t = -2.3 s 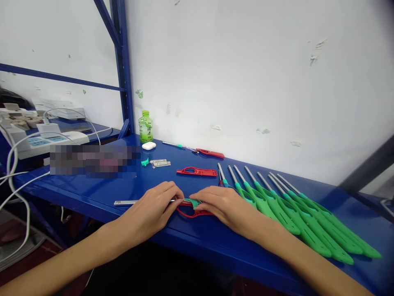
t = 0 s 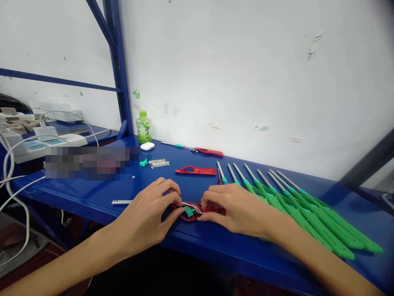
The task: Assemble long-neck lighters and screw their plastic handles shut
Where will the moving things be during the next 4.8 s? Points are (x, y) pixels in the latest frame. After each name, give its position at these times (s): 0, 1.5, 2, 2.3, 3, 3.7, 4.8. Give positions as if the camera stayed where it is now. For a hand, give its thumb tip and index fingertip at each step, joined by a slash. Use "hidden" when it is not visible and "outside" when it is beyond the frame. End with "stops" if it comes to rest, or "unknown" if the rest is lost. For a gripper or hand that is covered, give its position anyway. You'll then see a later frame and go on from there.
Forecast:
left hand: (181, 206)/(181, 211) (179, 200)/(185, 206) (180, 202)/(185, 206) (178, 200)/(185, 205) (179, 209)/(186, 214) (185, 215)/(186, 212) (186, 217)/(188, 212)
right hand: (199, 220)/(205, 214) (200, 212)/(201, 213) (200, 213)/(201, 214) (200, 214)/(202, 215) (200, 217)/(204, 219) (201, 217)/(204, 219) (202, 209)/(202, 211)

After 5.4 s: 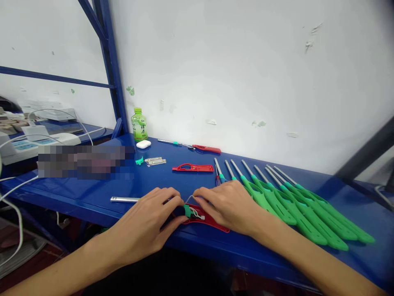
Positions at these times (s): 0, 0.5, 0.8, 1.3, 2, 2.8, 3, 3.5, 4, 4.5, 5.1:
left hand: (183, 216)/(184, 212) (183, 216)/(181, 213) (183, 216)/(183, 213) (181, 215)/(181, 214) (179, 212)/(181, 213) (180, 214)/(180, 211) (180, 212)/(180, 210) (182, 213)/(181, 212) (175, 211)/(183, 213) (171, 201)/(175, 207) (173, 200)/(173, 204)
right hand: (196, 198)/(197, 198) (197, 195)/(198, 194) (199, 195)/(199, 190) (198, 217)/(208, 219) (193, 217)/(204, 219) (191, 212)/(200, 215) (190, 211)/(199, 215) (192, 218)/(202, 219) (194, 217)/(204, 218) (193, 219)/(204, 219) (193, 217)/(183, 213)

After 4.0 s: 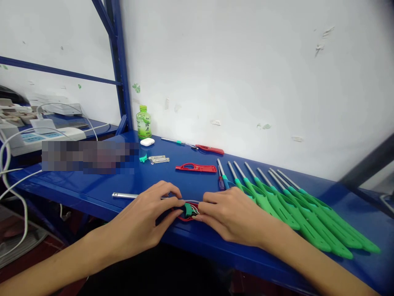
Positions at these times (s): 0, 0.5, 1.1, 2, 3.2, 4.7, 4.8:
left hand: (178, 210)/(186, 212) (174, 200)/(178, 205) (176, 199)/(176, 202) (172, 195)/(179, 194) (162, 197)/(171, 206) (175, 197)/(181, 203) (176, 197)/(182, 201)
right hand: (197, 217)/(206, 218) (196, 218)/(206, 218) (196, 216)/(186, 212) (196, 217)/(185, 212) (196, 216)/(185, 210) (201, 204)/(194, 206) (201, 204)/(195, 206)

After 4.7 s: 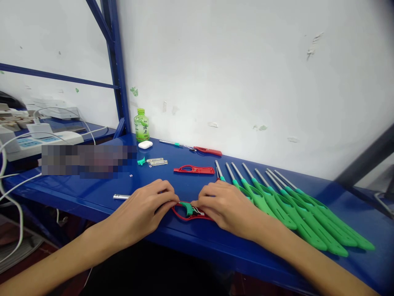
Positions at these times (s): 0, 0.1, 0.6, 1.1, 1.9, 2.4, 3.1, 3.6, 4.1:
clear lighter fuel tank: (158, 164) (158, 164) (158, 164) (158, 164) (158, 164) (158, 164) (165, 164) (165, 169) hidden
small metal valve lever: (130, 176) (130, 176) (130, 176) (130, 176) (147, 171) hidden hidden hidden hidden
left hand: (174, 200)/(179, 206) (174, 200)/(180, 204) (156, 175)/(160, 176) (131, 169)/(131, 171) (147, 172)/(145, 175) (159, 161)/(157, 163) (164, 162)/(162, 167) (163, 163)/(161, 166) (171, 167)/(166, 170)
right hand: (199, 206)/(192, 208) (199, 206)/(193, 209) (198, 201)/(194, 201) (202, 192)/(196, 190) (202, 193)/(196, 191) (202, 194)/(196, 193) stops

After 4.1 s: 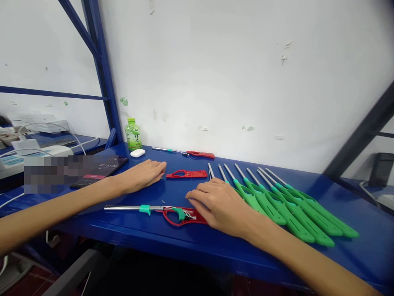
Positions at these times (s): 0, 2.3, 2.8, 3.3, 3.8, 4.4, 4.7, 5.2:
clear lighter fuel tank: hidden outside outside (192, 226) (183, 237) (176, 241) (176, 243) (169, 247)
small metal valve lever: hidden hidden (168, 226) (161, 222) (164, 230) (160, 239) stops
right hand: (191, 201)/(187, 201) outside outside/(202, 265) (180, 233)/(195, 240) (174, 247)/(171, 234) (176, 250)/(166, 253) (179, 247)/(171, 243) (180, 252)/(163, 257)

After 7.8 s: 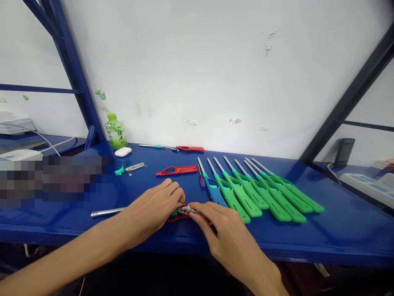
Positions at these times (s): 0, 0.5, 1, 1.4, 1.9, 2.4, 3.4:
right hand: (195, 215)/(185, 212) (197, 210)/(190, 205) stops

